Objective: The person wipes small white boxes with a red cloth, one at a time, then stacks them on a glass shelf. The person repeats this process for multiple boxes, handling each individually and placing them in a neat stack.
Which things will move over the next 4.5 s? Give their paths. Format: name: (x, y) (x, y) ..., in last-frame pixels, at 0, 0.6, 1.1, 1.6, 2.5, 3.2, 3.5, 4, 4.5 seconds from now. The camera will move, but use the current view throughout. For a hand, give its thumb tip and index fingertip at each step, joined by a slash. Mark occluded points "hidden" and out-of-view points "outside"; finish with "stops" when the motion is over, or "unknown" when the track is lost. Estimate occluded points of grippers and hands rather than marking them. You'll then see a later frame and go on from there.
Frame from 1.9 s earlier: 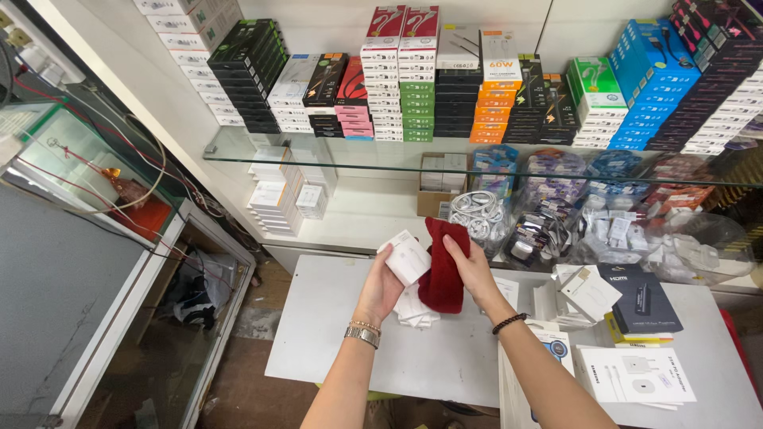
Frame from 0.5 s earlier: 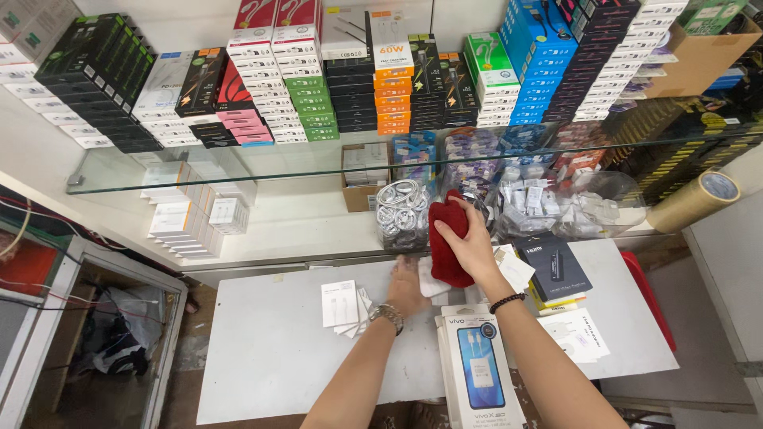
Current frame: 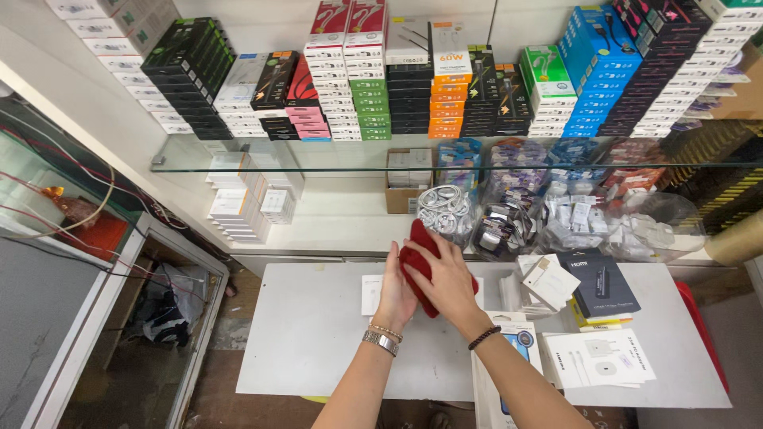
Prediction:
red cloth: (421, 262) (407, 270) (395, 272) (407, 262) (467, 244) (477, 253) (436, 273) (414, 267) (436, 269)
small white box: (430, 268) (390, 272) (377, 274) (380, 263) (371, 285) stops
small white box: hidden hidden hidden hidden (466, 296) (455, 266) (412, 253) (398, 269) (408, 262)
left hand: (398, 246)/(421, 241) (399, 275)/(398, 252) (383, 277)/(379, 258) (383, 271)/(378, 251) (392, 271)/(368, 243) (469, 297)/(443, 248) (428, 273)/(402, 234) (407, 279)/(406, 246) (412, 274)/(406, 246)
right hand: (410, 269)/(408, 243) (391, 248)/(391, 231) (377, 247)/(376, 233) (400, 230)/(403, 220) (466, 213)/(472, 197) (468, 233)/(473, 211) (419, 256)/(419, 234) (414, 236)/(418, 221) (437, 236)/(439, 230)

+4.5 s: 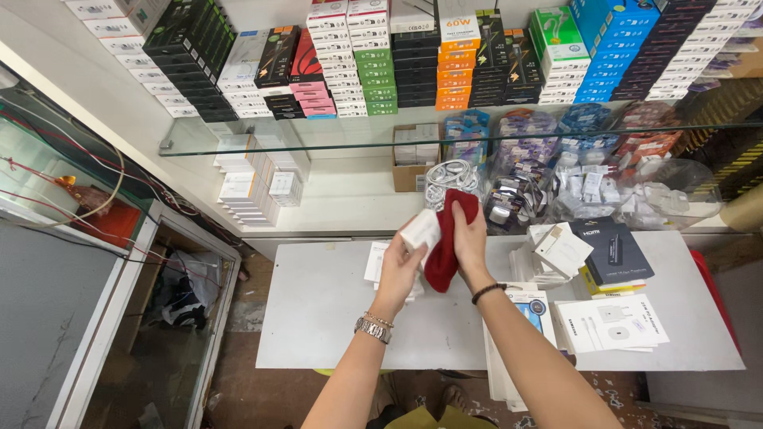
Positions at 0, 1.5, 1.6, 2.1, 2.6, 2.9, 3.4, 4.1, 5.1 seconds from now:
red cloth: (447, 242) (467, 260) stops
stack of small white boxes: hidden (392, 247) (392, 253) (396, 270) (393, 270) (387, 257) (338, 225) (320, 174) (314, 163)
left hand: (424, 245)/(417, 218) (391, 258)/(363, 233) (397, 276)/(363, 236) (398, 293)/(366, 249) (398, 295)/(370, 251) (389, 283)/(363, 245) (322, 226)/(324, 225) (304, 191)/(306, 197) (312, 199)/(320, 202)
right hand: (448, 207)/(449, 202) (399, 269)/(400, 232) (400, 283)/(404, 233) (401, 294)/(408, 247) (400, 295)/(406, 248) (394, 284)/(399, 241) (343, 223)/(341, 227) (316, 160)/(324, 172) (318, 169)/(328, 175)

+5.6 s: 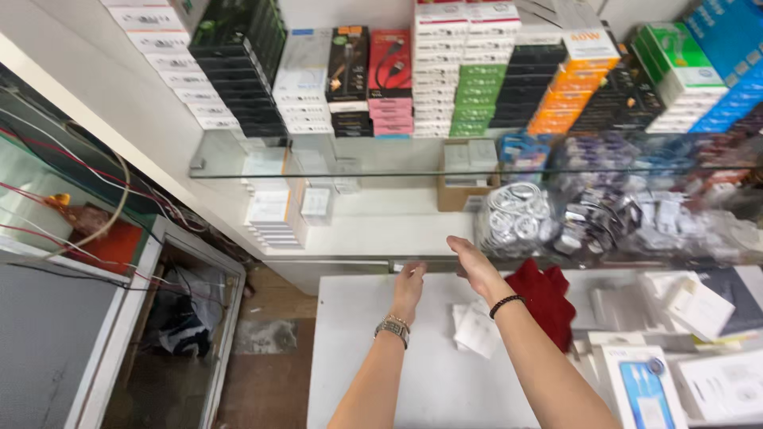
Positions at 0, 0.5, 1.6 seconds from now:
left hand: (425, 260)/(423, 259) (474, 312)/(445, 308) (473, 359)/(456, 310)
right hand: (453, 235)/(452, 236) (486, 329)/(488, 317) (473, 358)/(491, 316)

